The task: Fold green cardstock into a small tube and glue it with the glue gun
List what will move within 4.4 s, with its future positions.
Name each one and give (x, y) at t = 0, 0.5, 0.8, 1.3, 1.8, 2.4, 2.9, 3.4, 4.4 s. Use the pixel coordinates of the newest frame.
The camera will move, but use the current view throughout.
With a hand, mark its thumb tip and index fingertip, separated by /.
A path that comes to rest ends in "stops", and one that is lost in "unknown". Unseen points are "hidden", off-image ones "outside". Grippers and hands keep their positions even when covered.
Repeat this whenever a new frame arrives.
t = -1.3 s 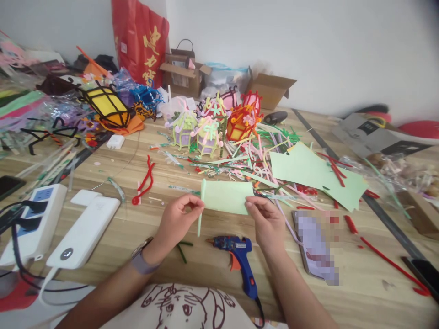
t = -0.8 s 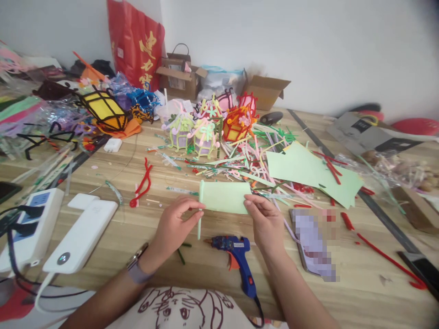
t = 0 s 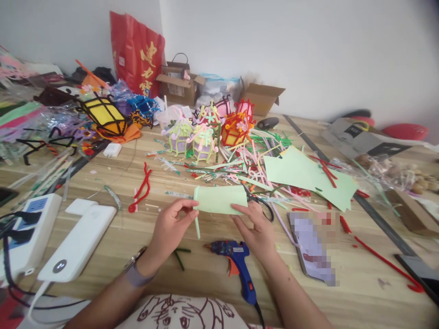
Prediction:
light green cardstock tube with pipe cleaner trim: (221, 199) (223, 201) (221, 201) (220, 199) (217, 201) (225, 198) (209, 168) (204, 172) (207, 174)
left hand: (197, 210)/(198, 204) (196, 211)/(200, 205) (195, 212)/(201, 211) (215, 244)/(224, 223) (205, 232)/(216, 216) (203, 200)/(201, 213) (205, 193)/(201, 198) (206, 196)/(201, 206) (207, 200)/(204, 215)
right hand: (234, 215)/(228, 206) (238, 215)/(232, 210) (238, 217)/(230, 211) (236, 217)/(238, 209) (234, 218)/(235, 210) (243, 205)/(242, 204) (217, 199)/(212, 198) (213, 200)/(209, 200) (211, 202)/(213, 208)

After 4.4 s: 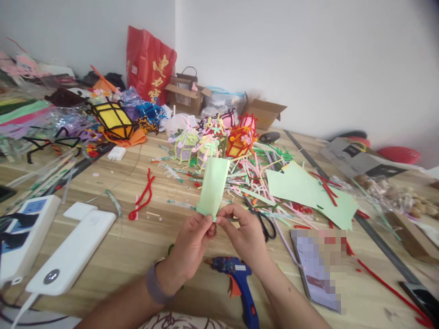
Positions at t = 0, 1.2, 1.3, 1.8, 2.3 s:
light green cardstock tube with pipe cleaner trim: (213, 186) (208, 183) (205, 182) (198, 181) (185, 171)
blue hot glue gun: (238, 274) (238, 274) (238, 274) (238, 274) (249, 264)
left hand: (214, 214)/(209, 229) (203, 209)/(203, 210) (203, 209)/(203, 208) (199, 205)/(197, 203) (188, 194)/(187, 193)
right hand: (217, 216)/(218, 221) (212, 222)/(210, 222) (216, 220)/(213, 218) (242, 293)/(244, 292) (245, 278)/(246, 276)

